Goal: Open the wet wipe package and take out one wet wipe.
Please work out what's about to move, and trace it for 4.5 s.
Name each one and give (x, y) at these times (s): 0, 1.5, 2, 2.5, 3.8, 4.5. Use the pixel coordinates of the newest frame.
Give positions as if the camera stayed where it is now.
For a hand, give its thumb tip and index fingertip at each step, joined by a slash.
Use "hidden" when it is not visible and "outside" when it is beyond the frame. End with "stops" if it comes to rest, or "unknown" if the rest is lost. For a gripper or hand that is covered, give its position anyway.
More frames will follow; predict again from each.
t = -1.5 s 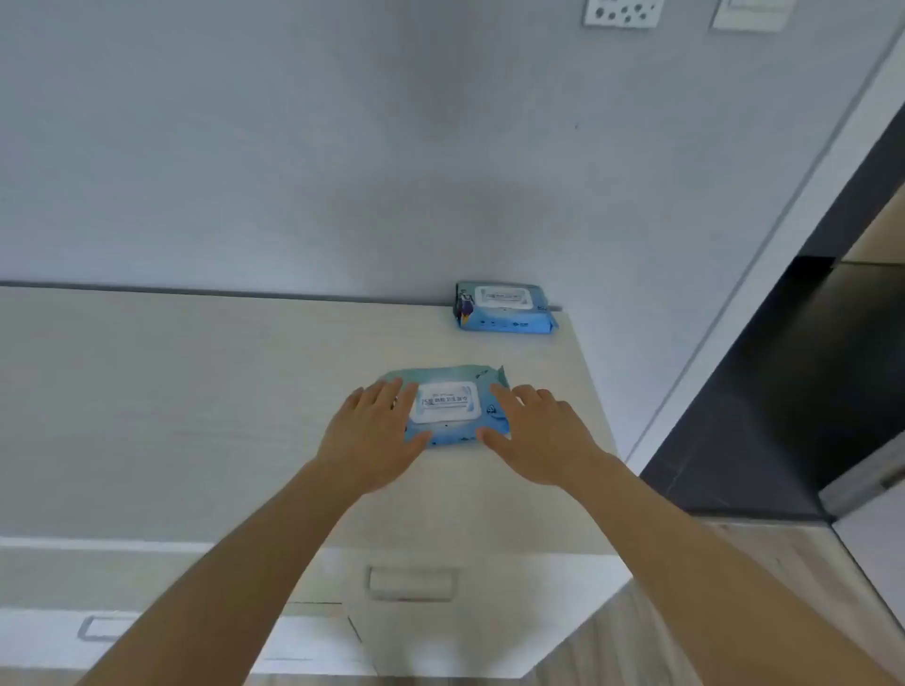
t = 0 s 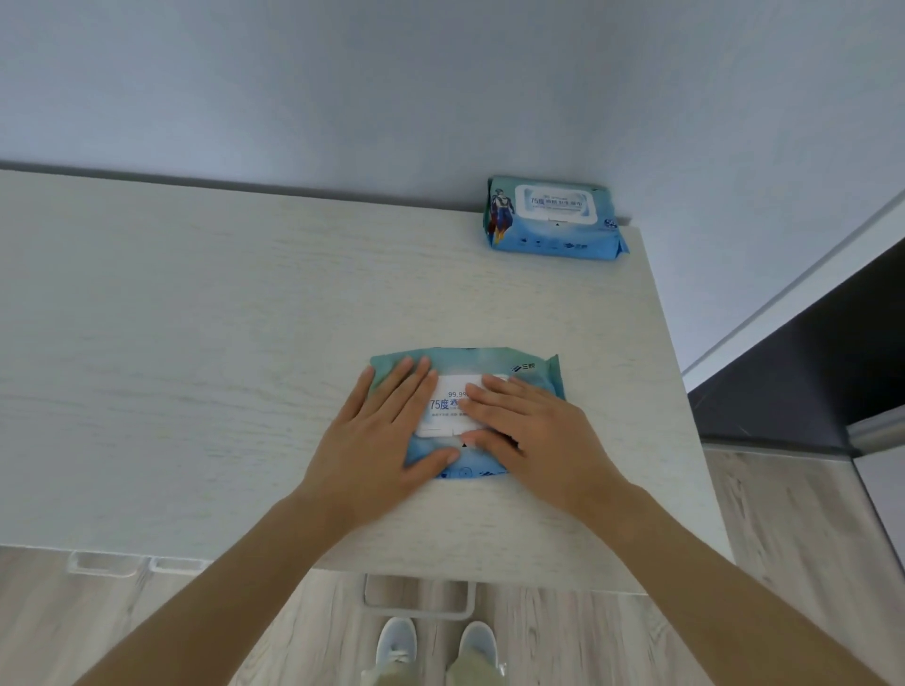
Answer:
white wet wipe: hidden hidden hidden hidden (467, 385) (487, 387)
left hand: (451, 446)/(430, 361) (464, 425)/(425, 336) (464, 423)/(429, 337) stops
right hand: (470, 433)/(466, 400) (461, 401)/(462, 404) (468, 399)/(470, 399) (453, 396)/(463, 396) (480, 363)/(474, 356) (471, 386)/(466, 376)

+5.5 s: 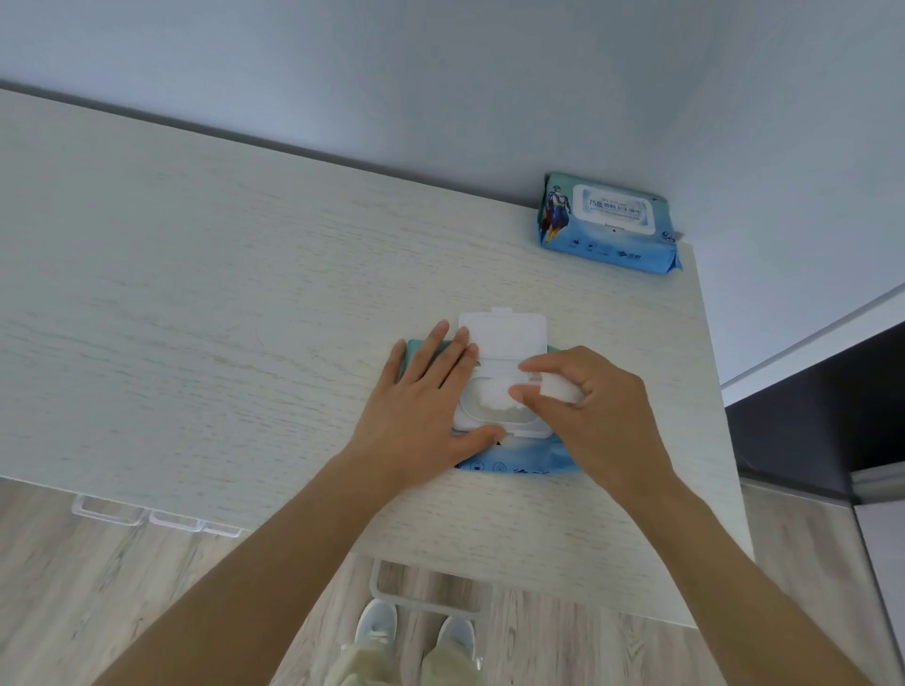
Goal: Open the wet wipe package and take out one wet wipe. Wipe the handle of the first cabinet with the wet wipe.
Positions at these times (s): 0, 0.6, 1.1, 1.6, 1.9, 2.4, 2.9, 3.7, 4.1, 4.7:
blue-green wet wipe package with white lid: (501, 407) (501, 408) (500, 411) (502, 395) (514, 339) (538, 288) (513, 286) stops
white wet wipe: (544, 388) (616, 319) (633, 357) (634, 373) (629, 363) (577, 394) (572, 474) (540, 459) (569, 428) (527, 457)
left hand: (500, 423)/(472, 332) (498, 422)/(471, 331) (534, 340)/(488, 263) (514, 467)/(508, 410) (532, 402)/(530, 333) (515, 336)/(504, 273) (522, 525)/(542, 451) (515, 516)/(522, 447) (484, 500)/(468, 431) (467, 489)/(453, 437)
right hand: (512, 387)/(512, 370) (642, 302)/(655, 305) (665, 337)/(675, 335) (660, 352)/(671, 353) (650, 350)/(656, 347) (577, 393)/(578, 360) (554, 517)/(559, 498) (528, 453)/(546, 412) (574, 429)/(574, 411) (505, 453)/(497, 428)

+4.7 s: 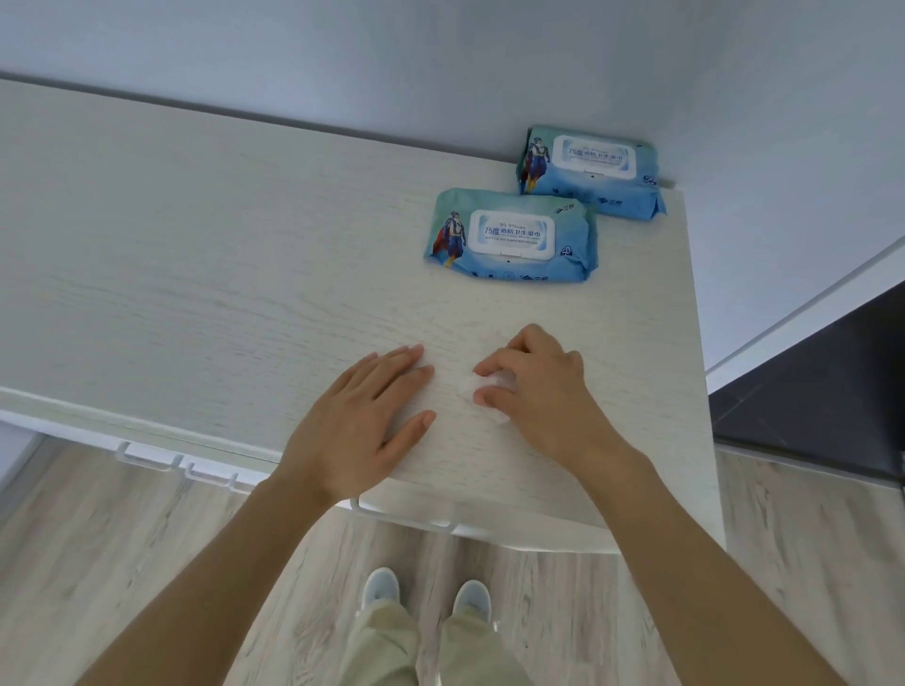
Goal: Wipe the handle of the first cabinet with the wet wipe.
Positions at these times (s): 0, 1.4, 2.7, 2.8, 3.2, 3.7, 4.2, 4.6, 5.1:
white wet wipe: (495, 388) (458, 534) (459, 538) (458, 539) (454, 541) (451, 544) (450, 541) (444, 556) (439, 553)
left hand: (431, 409)/(427, 371) (400, 472)/(339, 433) (401, 478)/(324, 447) stops
right hand: (473, 384)/(468, 363) (450, 525)/(456, 515) (459, 527)/(464, 536) (461, 530)/(464, 539) (458, 536)/(455, 541) (455, 541)/(455, 538) (448, 538)/(446, 527) (430, 543)/(440, 548) (427, 542)/(434, 542)

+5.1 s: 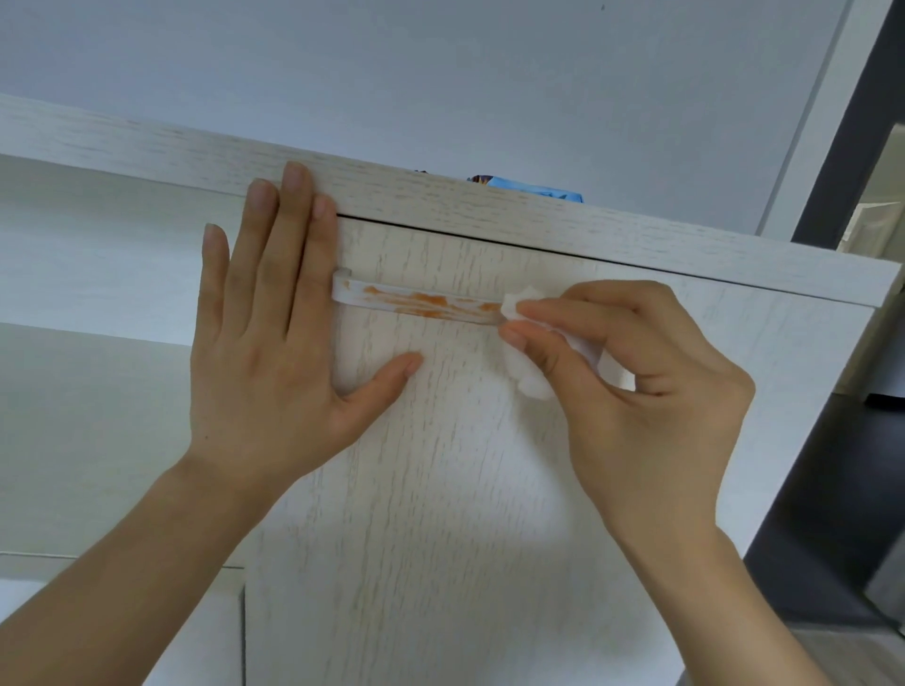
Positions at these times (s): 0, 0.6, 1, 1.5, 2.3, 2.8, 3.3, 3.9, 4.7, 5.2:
white wet wipe: (534, 341) (530, 344) (530, 339) (516, 344) (508, 334) (491, 334) (471, 333) (482, 339) (436, 334) (392, 325)
left hand: (415, 325)/(299, 188) (413, 321)/(300, 193) (412, 320)/(301, 193) (415, 322)/(298, 190) (414, 322)/(300, 191) (416, 323)/(305, 194) (415, 325)/(301, 191) (415, 326)/(305, 189) (350, 322)/(296, 217) (349, 344)/(286, 237)
right hand: (508, 314)/(529, 280) (508, 317)/(519, 290) (511, 313)/(517, 294) (500, 321)/(504, 308) (493, 305)/(498, 295) (474, 307)/(479, 296) (457, 308)/(462, 290) (461, 308)/(481, 276) (414, 304)/(425, 273) (377, 304)/(379, 286)

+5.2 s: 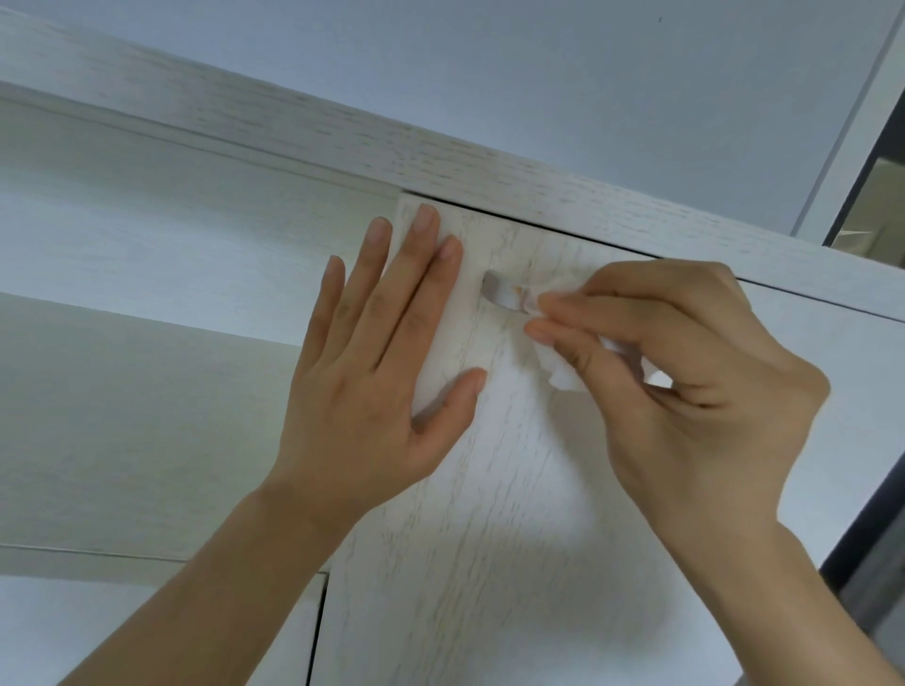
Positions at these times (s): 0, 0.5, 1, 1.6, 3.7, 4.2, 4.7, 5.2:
white wet wipe: (567, 335) (584, 346) (581, 347) (546, 337) hidden hidden (629, 351) (684, 365)
right hand: (549, 311)/(555, 293) (564, 313)/(580, 287) (571, 309)/(591, 290) (533, 320)/(539, 301) unknown

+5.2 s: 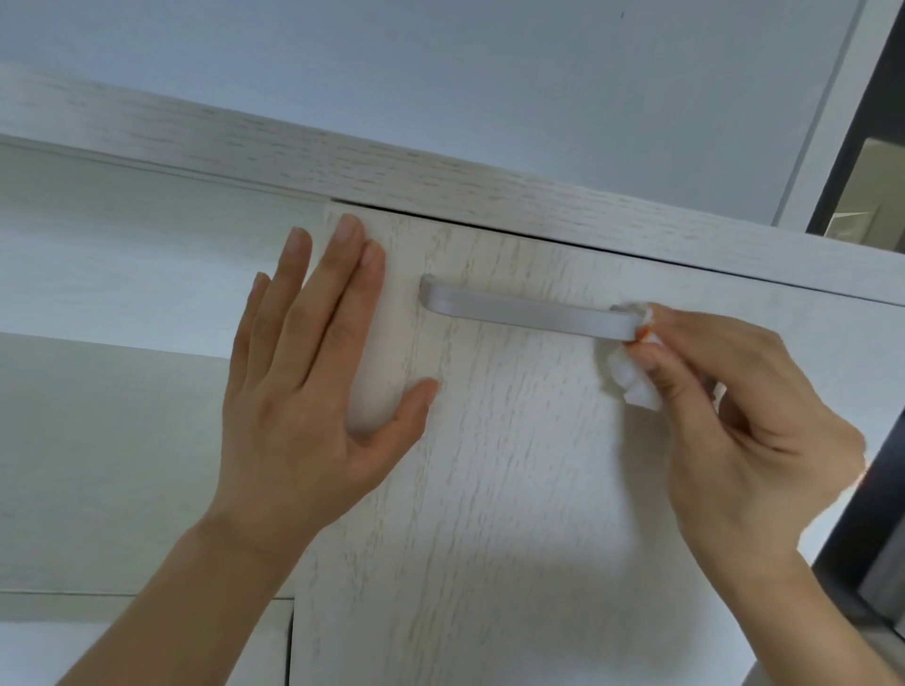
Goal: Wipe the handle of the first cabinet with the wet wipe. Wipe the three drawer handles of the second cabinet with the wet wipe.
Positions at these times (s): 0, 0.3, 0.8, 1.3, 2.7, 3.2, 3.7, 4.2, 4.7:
white wet wipe: (636, 359) (640, 386) (623, 376) (579, 229) outside outside outside outside outside
left hand: (424, 358)/(353, 241) (425, 356)/(350, 244) (423, 355)/(357, 253) (355, 394)/(332, 309) unknown
right hand: (640, 346)/(663, 323) (642, 347)/(661, 322) (603, 335)/(604, 313) (532, 214)/(532, 204) outside outside outside outside outside

